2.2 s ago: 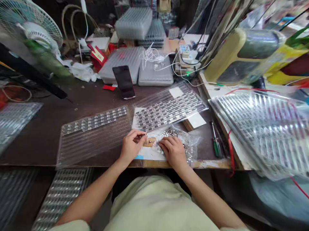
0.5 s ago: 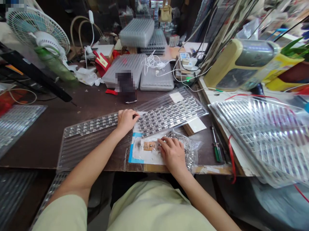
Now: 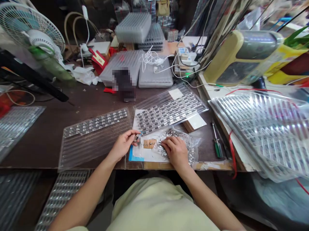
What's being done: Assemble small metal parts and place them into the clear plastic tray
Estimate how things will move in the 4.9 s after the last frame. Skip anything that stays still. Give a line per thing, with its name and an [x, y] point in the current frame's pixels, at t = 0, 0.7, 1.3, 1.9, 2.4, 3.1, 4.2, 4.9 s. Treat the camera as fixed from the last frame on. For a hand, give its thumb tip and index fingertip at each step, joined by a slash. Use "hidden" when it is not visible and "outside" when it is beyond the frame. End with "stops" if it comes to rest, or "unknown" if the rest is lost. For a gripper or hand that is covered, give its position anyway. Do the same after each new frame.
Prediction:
small silver metal clasp: [137, 137] [149, 142] [150, 143] [145, 138] [150, 138] [157, 143] hidden hidden
small silver metal clasp: hidden hidden hidden hidden hidden hidden [137, 113] [149, 143]
left hand: [137, 134]/[140, 133] [148, 144]/[150, 141] [149, 143]/[152, 141] [144, 139]/[146, 137] [149, 139]/[151, 136] [156, 145]/[158, 143] [138, 113]/[137, 114] [148, 144]/[150, 141]
right hand: [162, 142]/[162, 143] [164, 141]/[162, 141] [162, 142]/[160, 140] [157, 145]/[156, 139] [161, 141]/[161, 142] [164, 140]/[161, 139] [164, 145]/[165, 136] [167, 140]/[162, 137]

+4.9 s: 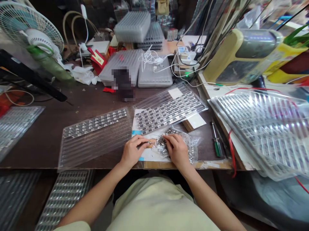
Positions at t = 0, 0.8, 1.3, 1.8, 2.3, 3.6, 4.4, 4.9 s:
small silver metal clasp: [149, 142] [145, 139] [145, 138] [157, 141] [157, 143] hidden hidden hidden
small silver metal clasp: hidden hidden hidden hidden hidden [136, 119] [150, 142] [145, 139]
left hand: [148, 143]/[150, 141] [145, 140]/[146, 137] [145, 139]/[146, 137] [156, 143]/[158, 141] [157, 145]/[158, 144] [135, 121]/[138, 118] [151, 144]/[154, 140] [146, 140]/[147, 138]
right hand: [167, 139]/[162, 136] [150, 142]/[150, 142] [157, 141]/[156, 139] [164, 138]/[161, 137] [161, 140]/[159, 140] [163, 142]/[162, 141] [168, 140]/[163, 137] [150, 142]/[150, 142]

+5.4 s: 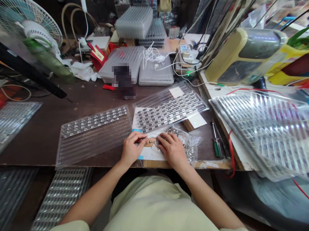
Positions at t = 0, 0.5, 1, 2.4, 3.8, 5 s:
small silver metal clasp: [146, 137] [154, 138] [157, 142] hidden hidden hidden
small silver metal clasp: hidden hidden hidden [132, 114] [148, 140] [156, 141]
left hand: [146, 139]/[147, 137] [153, 139]/[154, 136] [156, 143]/[157, 141] [132, 116]/[133, 113] [147, 140]/[149, 139] [155, 142]/[158, 140]
right hand: [158, 143]/[156, 137] [164, 141]/[162, 141] [165, 141]/[161, 141] [151, 141]/[149, 138] [152, 142]/[154, 142] [169, 140]/[166, 139]

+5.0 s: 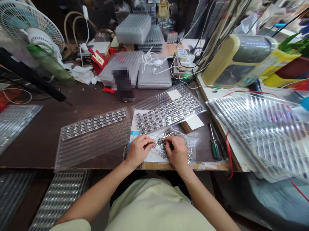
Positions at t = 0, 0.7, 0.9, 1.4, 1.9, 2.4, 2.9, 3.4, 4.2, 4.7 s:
small silver metal clasp: [154, 142] [132, 118] [125, 117] hidden hidden hidden hidden hidden hidden hidden
small silver metal clasp: hidden hidden hidden [136, 113] [138, 132] [148, 143] [148, 143] [143, 138] [155, 143] [147, 136]
left hand: [154, 144]/[156, 141] [133, 120]/[133, 119] [125, 116]/[125, 115] [136, 114]/[136, 114] [137, 131]/[140, 129] [149, 144]/[150, 142] [150, 144]/[151, 142] [143, 139]/[144, 137] [154, 144]/[156, 142] [146, 136]/[148, 134]
right hand: [167, 141]/[164, 141] [153, 144]/[154, 144] [148, 144]/[148, 143] [148, 143]/[146, 142] [163, 143]/[163, 140] [166, 140]/[162, 137] [163, 141]/[162, 141] [149, 143]/[148, 139] [165, 142]/[162, 140] [162, 142]/[160, 140]

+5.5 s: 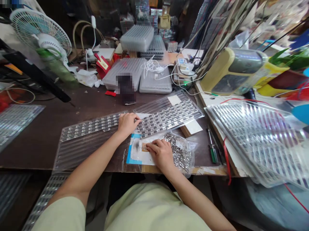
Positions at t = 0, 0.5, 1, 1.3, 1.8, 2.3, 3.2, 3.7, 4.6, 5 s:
small silver metal clasp: [141, 120] [140, 140] [149, 145] [149, 146] [143, 140] [145, 141] [156, 146] [133, 128] hidden hidden
small silver metal clasp: hidden hidden hidden hidden hidden hidden hidden hidden [135, 120] [141, 142]
left hand: [141, 119]/[140, 120] [139, 141]/[141, 138] [148, 147]/[150, 144] [150, 147]/[151, 144] [143, 142]/[144, 139] [144, 142]/[145, 140] [154, 147]/[156, 145] [135, 130]/[136, 127] [135, 120]/[136, 119] [142, 144]/[142, 141]
right hand: [148, 146]/[147, 145] [162, 145]/[162, 144] [168, 145]/[166, 144] [165, 143]/[164, 144] [150, 146]/[151, 146] [159, 147]/[159, 141] [164, 146]/[163, 145] [161, 146]/[158, 145] [150, 146]/[148, 144] [162, 147]/[162, 145]

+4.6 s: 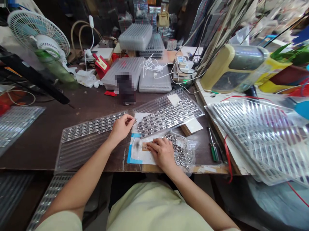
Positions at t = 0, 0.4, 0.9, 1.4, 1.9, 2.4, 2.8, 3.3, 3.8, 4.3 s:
small silver metal clasp: [135, 120] [141, 142] [149, 145] [149, 145] [144, 141] [155, 143] [155, 146] [132, 126] hidden hidden
left hand: [134, 120]/[135, 119] [141, 144]/[142, 141] [148, 146]/[149, 144] [148, 146]/[150, 144] [144, 142]/[145, 141] [154, 144]/[155, 142] [154, 146]/[156, 145] [134, 128]/[134, 126] [131, 122]/[132, 122] [133, 123]/[135, 120]
right hand: [150, 146]/[148, 144] [161, 146]/[162, 145] [163, 143]/[161, 142] [157, 145]/[156, 144] [155, 146]/[154, 141] [164, 145]/[163, 145] [167, 145]/[163, 143] [152, 147]/[153, 147] [148, 146]/[147, 145] [163, 146]/[163, 146]

